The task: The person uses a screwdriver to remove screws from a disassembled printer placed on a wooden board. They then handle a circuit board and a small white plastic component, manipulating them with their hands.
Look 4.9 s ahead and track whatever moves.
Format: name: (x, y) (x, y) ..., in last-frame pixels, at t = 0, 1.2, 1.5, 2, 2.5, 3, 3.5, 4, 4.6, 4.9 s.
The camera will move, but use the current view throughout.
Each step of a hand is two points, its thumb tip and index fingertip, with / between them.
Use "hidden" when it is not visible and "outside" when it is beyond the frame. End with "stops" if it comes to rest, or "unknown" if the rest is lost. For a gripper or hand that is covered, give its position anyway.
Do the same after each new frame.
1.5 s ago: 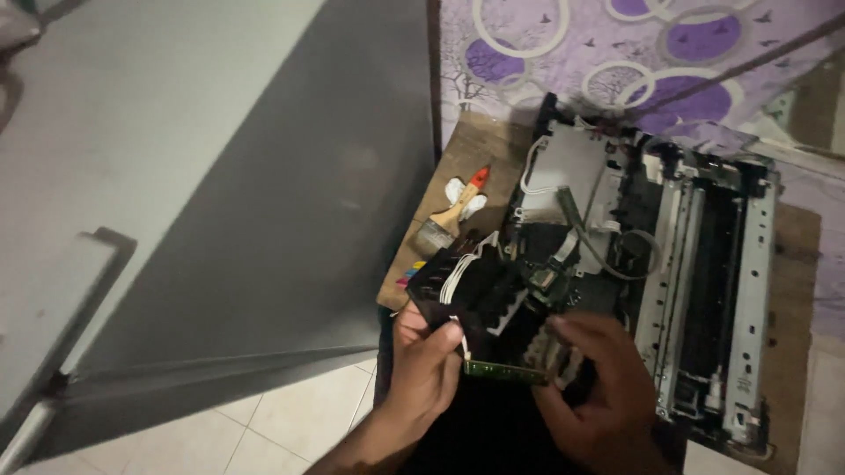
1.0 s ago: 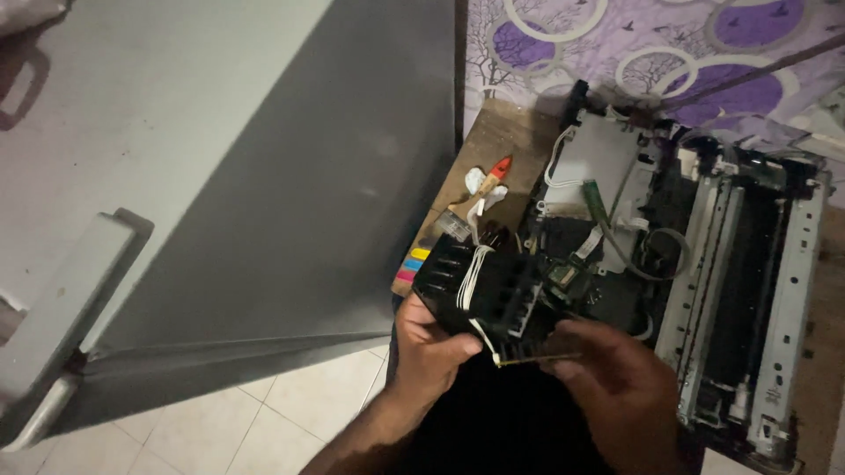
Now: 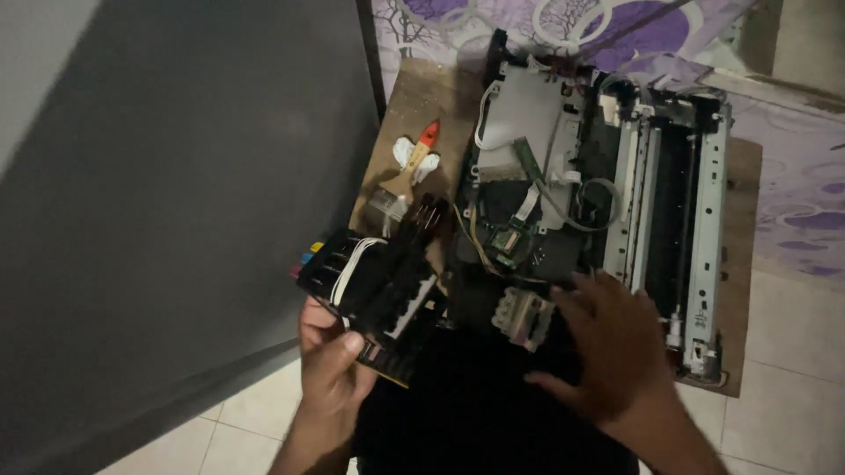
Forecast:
black ink tank unit with colored caps: (370, 293) (367, 247) (369, 241) (453, 280) (510, 290) (517, 287) (512, 289) (506, 289) (511, 306) (525, 336)
long green circuit board: (383, 369) (384, 306) (378, 300) (449, 358) (500, 360) (507, 357) (523, 369) (522, 365) (527, 383) (548, 405)
ink-stained white plastic component: (524, 317) (528, 326) (544, 335) (608, 327) (655, 327) (640, 316) (612, 310) (610, 303) (588, 314) (574, 326)
left hand: (355, 336)/(347, 263) (366, 262)/(358, 237) (365, 256)/(356, 227) (434, 300)/(431, 263) (489, 300)/(488, 268) (500, 300)/(495, 265) (524, 316)/(521, 291) (517, 309)/(509, 278) (514, 319)/(512, 292) (511, 389)/(516, 315)
right hand: (536, 378)/(562, 287) (535, 364)/(545, 299) (557, 371)/(558, 302) (640, 345)/(620, 286) (715, 322)/(635, 283) (697, 308)/(627, 278) (620, 316)/(609, 277) (613, 305)/(653, 256) (539, 371)/(553, 347) (540, 398)/(567, 365)

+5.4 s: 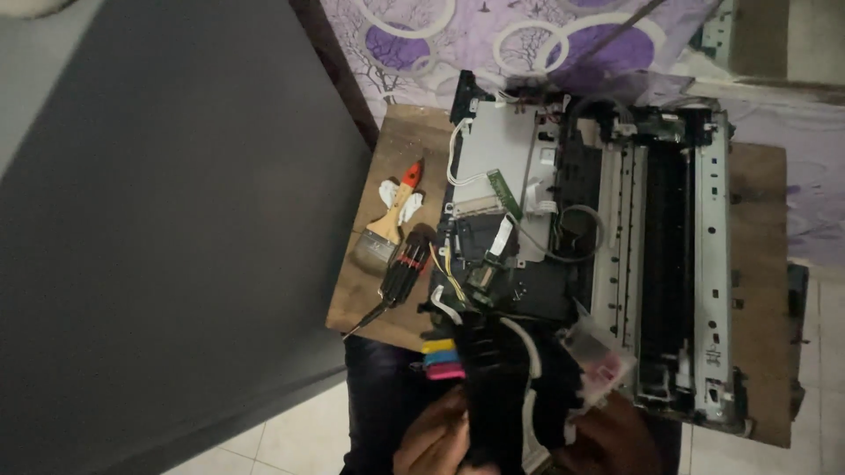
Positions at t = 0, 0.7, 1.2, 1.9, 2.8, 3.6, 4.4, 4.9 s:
black ink tank unit with colored caps: (502, 385) (487, 329) (495, 330) (504, 347) (511, 360) (515, 385) (598, 390) (596, 402)
long green circuit board: (499, 429) (484, 379) (482, 345) (516, 357) (539, 347) (549, 446) hidden hidden
ink-stained white plastic component: (597, 367) (561, 358) (573, 361) (584, 354) (594, 342) (607, 376) (673, 426) (651, 433)
left hand: (484, 455)/(470, 414) (524, 407)/(452, 327) (511, 384)/(471, 330) (521, 396)/(472, 341) (530, 403)/(494, 356) (540, 446)/(488, 394) (534, 414)/(540, 419) (547, 426)/(550, 437)
right hand: (558, 451)/(556, 409) (554, 422)/(548, 392) (579, 426)/(570, 388) (570, 435)/(594, 395) (573, 398)/(587, 378) (600, 453)/(582, 421) (495, 315)/(447, 268) (485, 304)/(450, 276)

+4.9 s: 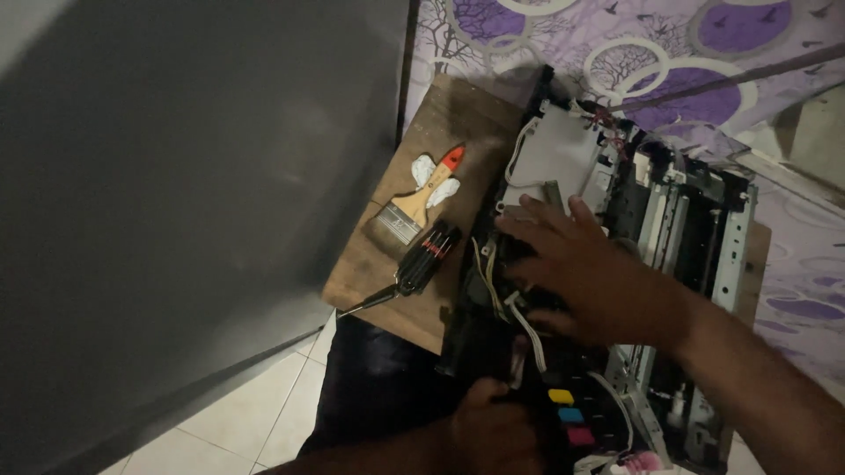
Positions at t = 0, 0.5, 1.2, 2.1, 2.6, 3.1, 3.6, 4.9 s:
black ink tank unit with colored caps: (584, 425) (581, 421) (573, 409) (566, 406) (555, 402) (581, 398) (663, 402) (578, 373)
long green circuit board: hidden hidden hidden hidden hidden (610, 467) (675, 431) (581, 396)
ink-stained white plastic component: (634, 463) (635, 463) (634, 446) (630, 442) (626, 444) (668, 425) (732, 421) (651, 381)
left hand: (531, 441)/(531, 451) (546, 447)/(534, 463) (527, 450)/(520, 446) (545, 466)/(523, 438) (551, 470)/(520, 435) (607, 468)/(553, 405) (684, 455)/(659, 406) (624, 431)/(572, 376)
right hand: (535, 319)/(508, 282) (548, 271)/(528, 219) (521, 284)/(517, 275) (519, 281)/(503, 266) (519, 277)/(517, 273) (782, 439)/(797, 450) (696, 464)/(712, 466) (650, 443)/(650, 442)

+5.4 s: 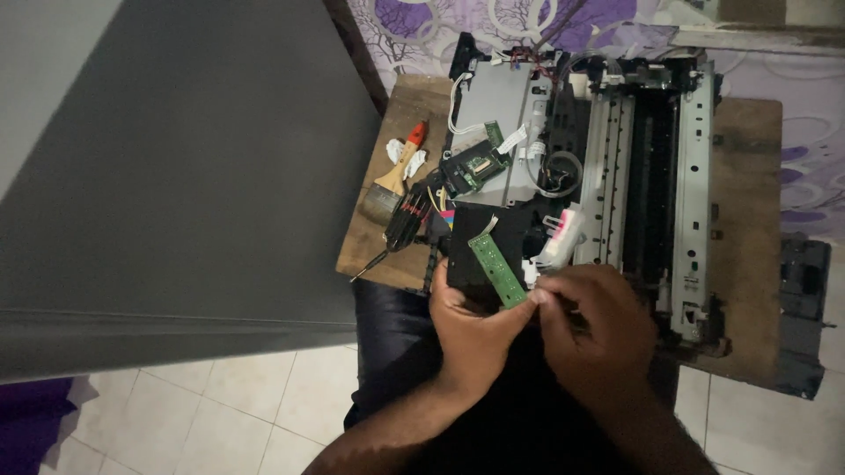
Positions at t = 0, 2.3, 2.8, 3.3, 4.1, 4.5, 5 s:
black ink tank unit with colored caps: (490, 251) (482, 217) (482, 213) (476, 232) (487, 255) (464, 261) (479, 227)
long green circuit board: (498, 270) (502, 243) (497, 245) (499, 259) (504, 270) (483, 266) (486, 256)
ink-stained white plastic component: (558, 243) (562, 225) (562, 226) (551, 237) (538, 252) (528, 251) (550, 242)
black and red screwdriver: (405, 220) (405, 220) (405, 220) (405, 220) (398, 212) (393, 207) (734, 368)
left hand: (542, 292)/(482, 250) (528, 250)/(486, 213) (517, 263)/(479, 235) (504, 285)/(470, 231) (490, 292)/(475, 242) (491, 288)/(456, 228) (520, 275)/(466, 227)

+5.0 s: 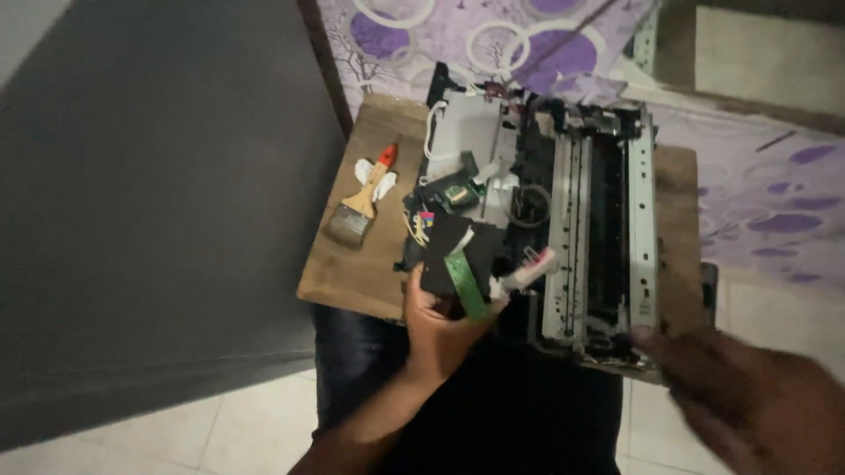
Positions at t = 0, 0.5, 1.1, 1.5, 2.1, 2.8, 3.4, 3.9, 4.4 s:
black and red screwdriver: (693, 389) (616, 330) (616, 324) (617, 326) (628, 336) stops
right hand: (680, 402)/(634, 330) (632, 375)/(574, 313) (632, 369)/(572, 305) (634, 371)/(573, 305) (648, 375)/(633, 331) (637, 370)/(625, 325) (636, 351)/(617, 306) (639, 359)/(617, 301) (639, 355)/(619, 309)

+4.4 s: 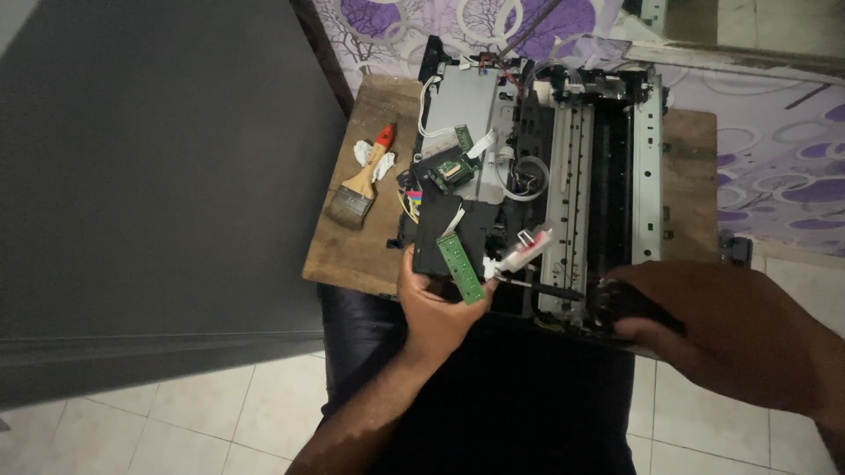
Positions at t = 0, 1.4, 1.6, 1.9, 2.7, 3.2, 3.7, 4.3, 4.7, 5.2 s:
ink-stained white plastic component: (523, 251) (522, 252) (521, 253) (522, 252) (524, 253) (520, 253) (520, 252) (522, 258) (527, 262) (533, 267)
black and red screwdriver: (623, 305) (616, 307) (615, 302) (617, 307) (607, 305) (605, 301) (605, 304) (583, 316) (592, 319) (605, 320)
right hand: (623, 326)/(608, 281) (619, 355)/(611, 291) (609, 323)/(604, 310) (613, 354)/(609, 285) (613, 302)/(592, 297) (606, 314)/(587, 298) (600, 322)/(581, 285) (601, 344)/(551, 295) (603, 335)/(553, 292) (612, 332)/(554, 294)

